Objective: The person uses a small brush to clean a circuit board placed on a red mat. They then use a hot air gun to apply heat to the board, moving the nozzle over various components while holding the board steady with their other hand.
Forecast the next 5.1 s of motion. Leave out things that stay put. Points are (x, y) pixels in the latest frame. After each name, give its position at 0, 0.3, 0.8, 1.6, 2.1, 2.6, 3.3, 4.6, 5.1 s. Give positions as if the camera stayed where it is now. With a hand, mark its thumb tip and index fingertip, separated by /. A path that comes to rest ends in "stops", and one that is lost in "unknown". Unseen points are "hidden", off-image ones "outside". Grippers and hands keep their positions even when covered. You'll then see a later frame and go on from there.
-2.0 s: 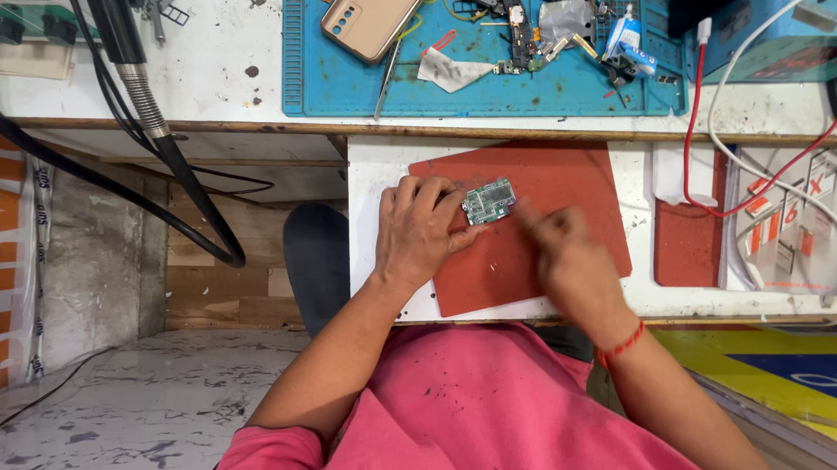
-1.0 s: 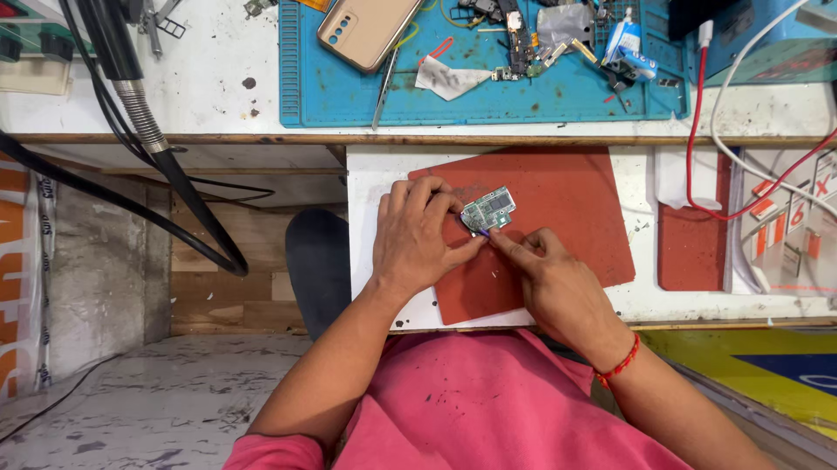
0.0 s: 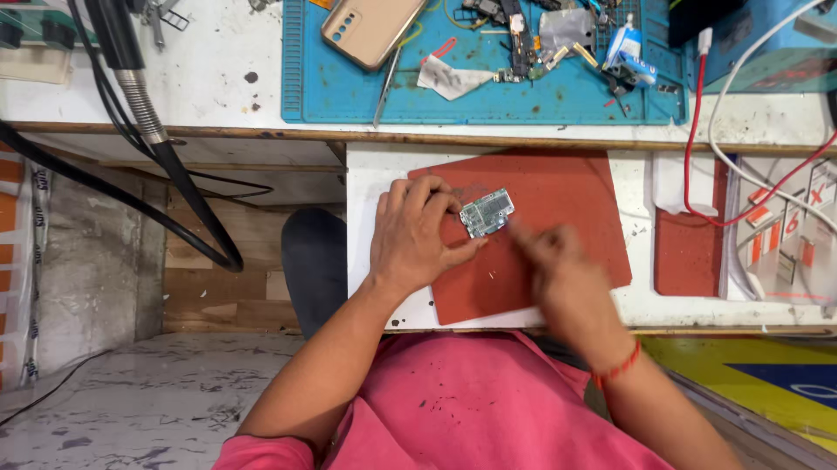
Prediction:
purple and green toothbrush: (515, 230) (519, 214) (512, 216) (499, 237) (498, 236) (500, 230) (499, 235) (519, 214) (499, 233)
left hand: (479, 245)/(453, 213) (477, 243)/(452, 213) (479, 243)/(457, 203) (476, 242)/(468, 197) (481, 240)/(462, 203) (484, 241)/(463, 203) (483, 241)/(468, 207) (486, 240)/(465, 207) (481, 238)/(468, 199)
right hand: (542, 264)/(514, 224) (545, 253)/(521, 208) (537, 254)/(511, 212) (534, 277)/(499, 236) (535, 274)/(500, 231) (535, 264)/(500, 226) (536, 267)/(499, 231) (553, 247)/(522, 206) (528, 270)/(499, 233)

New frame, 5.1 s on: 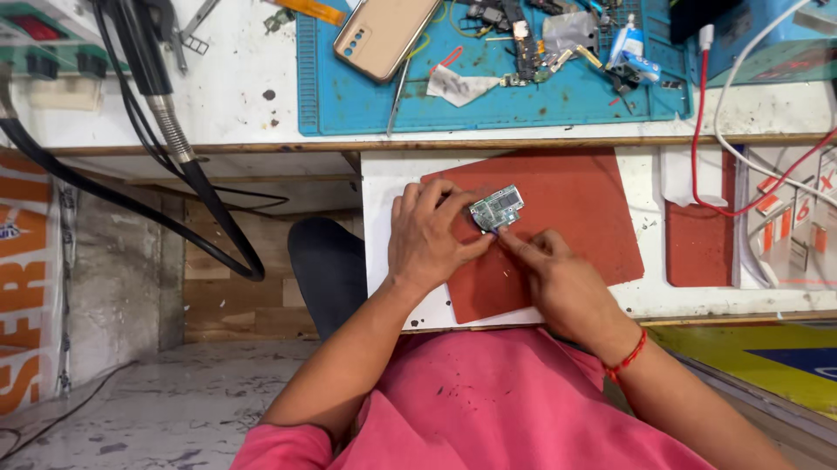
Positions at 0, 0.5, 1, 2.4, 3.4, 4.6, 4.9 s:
purple and green toothbrush: (504, 234) (499, 224) (512, 241) (521, 218) (517, 216) (504, 236) (516, 215)
right hand: (533, 269)/(503, 234) (538, 257)/(501, 221) (548, 273)/(514, 236) (542, 242)/(516, 209) (542, 246)/(513, 209) (543, 271)/(503, 234) (544, 248)/(515, 212)

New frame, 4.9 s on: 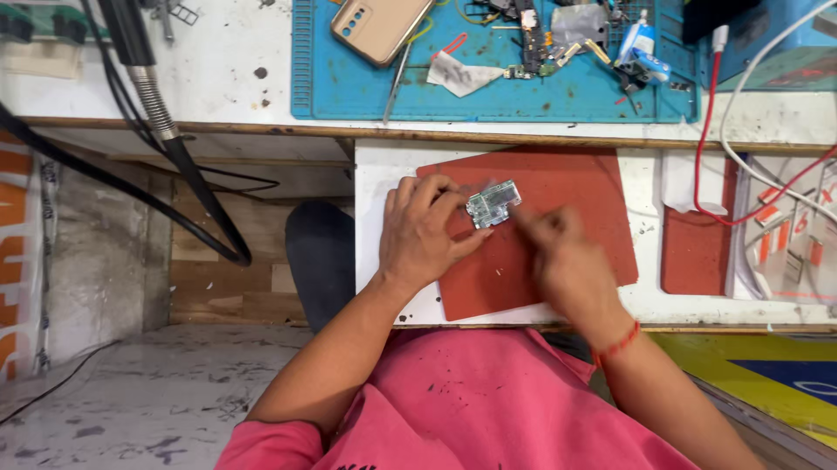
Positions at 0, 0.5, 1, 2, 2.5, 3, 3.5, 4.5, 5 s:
small green circuit board: (493, 204) (494, 206) (491, 202) (494, 202) (497, 208) (495, 208) (495, 205) (488, 216) (486, 232)
purple and green toothbrush: (517, 211) (527, 199) (521, 205) (506, 228) (513, 225) (504, 228) (526, 204) (511, 215) (506, 234)
left hand: (484, 235)/(466, 201) (486, 237)/(465, 200) (483, 229)/(467, 196) (485, 232)/(467, 193) (488, 241)/(466, 207) (488, 245)/(468, 201) (492, 236)/(471, 199) (482, 245)/(460, 211) (481, 260)/(462, 223)
right hand: (544, 247)/(516, 209) (553, 234)/(530, 193) (547, 246)/(522, 200) (548, 263)/(511, 225) (548, 258)/(512, 219) (545, 268)/(507, 221) (554, 236)/(530, 196) (539, 250)/(519, 212) (528, 268)/(504, 229)

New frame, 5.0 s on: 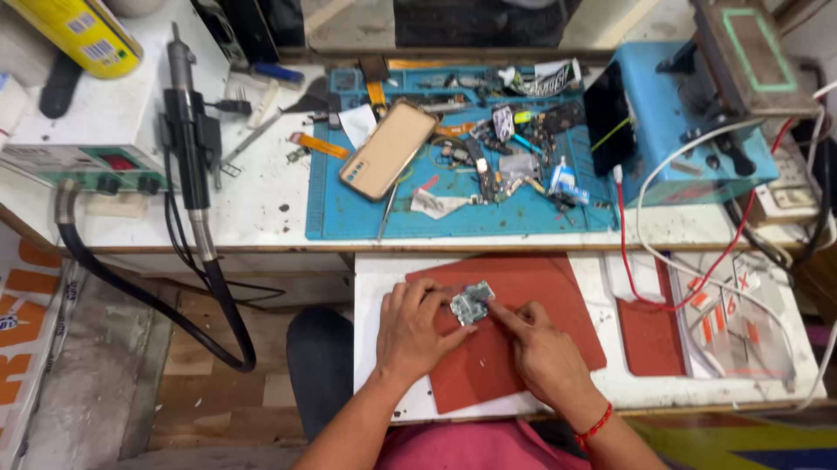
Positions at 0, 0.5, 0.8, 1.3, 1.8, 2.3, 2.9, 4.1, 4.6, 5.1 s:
small green circuit board: (472, 303) (478, 285) (478, 282) (476, 280) (473, 282) (471, 283) (474, 275) stops
purple and green toothbrush: (490, 304) (504, 282) (500, 279) (499, 285) (498, 275) (497, 272) (492, 292) (501, 291) (499, 265) (485, 271)
left hand: (469, 328)/(450, 295) (473, 312)/(450, 282) (478, 310)/(458, 279) (477, 309)/(454, 277) (475, 307)/(454, 275) (473, 308)/(451, 275) (470, 300)/(448, 270) (474, 299)/(457, 269) (474, 299)/(457, 267) (475, 298)/(456, 260)
right hand: (513, 334)/(488, 300) (536, 316)/(508, 278) (526, 311)/(497, 276) (524, 314)/(498, 281) (520, 303)/(500, 276) (513, 297)/(498, 270) (522, 323)/(493, 289) (536, 324)/(501, 286) (523, 298)/(502, 264) (520, 302)/(489, 269)

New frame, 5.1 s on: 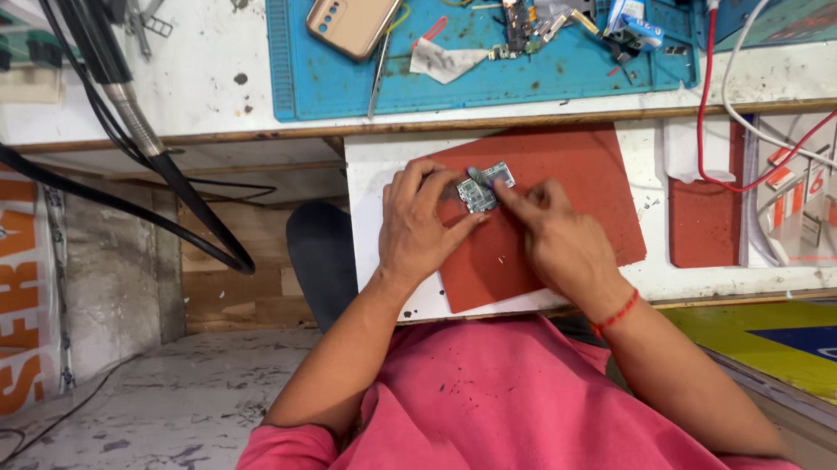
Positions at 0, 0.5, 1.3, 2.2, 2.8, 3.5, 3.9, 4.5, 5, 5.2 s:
small green circuit board: (485, 188) (487, 191) (486, 195) (481, 192) (484, 191) (482, 200) (482, 196) (476, 206) stops
purple and green toothbrush: (496, 188) (516, 187) (514, 199) (507, 183) (515, 189) (518, 196) (508, 199) (567, 192) (592, 185) (609, 191)
black hot air gun with hose: (98, 37) (98, 37) (98, 37) (98, 37) (98, 37) (98, 37) (98, 37) (98, 37) (81, 35) (75, 80)
left hand: (484, 221)/(461, 177) (480, 223)/(461, 185) (484, 226)/(462, 193) (483, 226)/(458, 181) (478, 220)/(461, 188) (475, 224)/(460, 186) (475, 224)/(458, 193) (428, 198)/(397, 167) (113, 47)/(64, 32) (110, 63)/(82, 43)
right hand: (536, 222)/(501, 186) (548, 224)/(518, 181) (545, 236)/(517, 192) (538, 219)/(508, 177) (551, 222)/(517, 185) (555, 229)/(521, 191) (547, 237)/(511, 200) (583, 213)/(577, 187) (601, 206)/(603, 194) (599, 205)/(624, 181)

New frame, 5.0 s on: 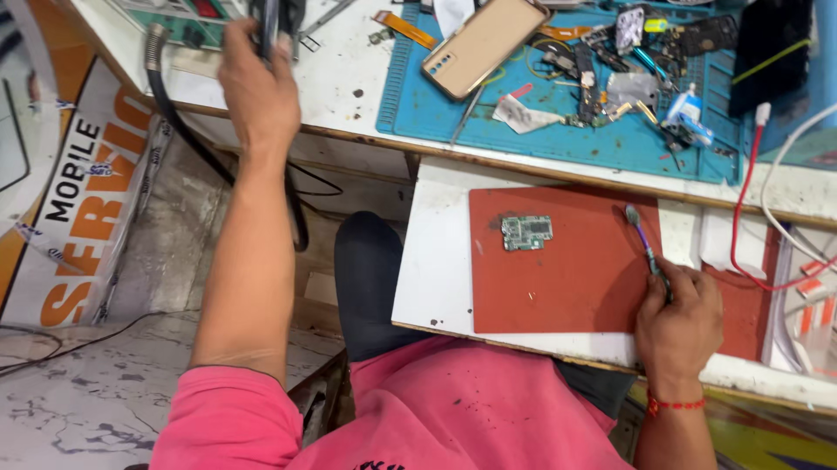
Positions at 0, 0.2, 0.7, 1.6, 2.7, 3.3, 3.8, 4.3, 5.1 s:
purple and green toothbrush: (650, 255) (668, 262) (681, 275) stops
black hot air gun with hose: (271, 26) (276, 58) (521, 262) (462, 268) (464, 247) (457, 277) (468, 281) (456, 278) (463, 284)
left hand: (282, 40)/(254, 22) (288, 51)/(275, 32) (467, 302)/(450, 292) (472, 245)/(471, 243) (475, 253)/(468, 238) (473, 263)/(466, 254) (471, 264)/(466, 253) (467, 255)/(458, 246) (477, 268)/(466, 249)
right hand: (656, 276)/(659, 266) (654, 273)/(684, 256) (536, 277)/(548, 249) (582, 260)/(560, 227) (563, 256)/(554, 226) (563, 255)/(557, 226) (559, 257)/(551, 227) (562, 257)/(552, 228) (557, 247)/(554, 218)

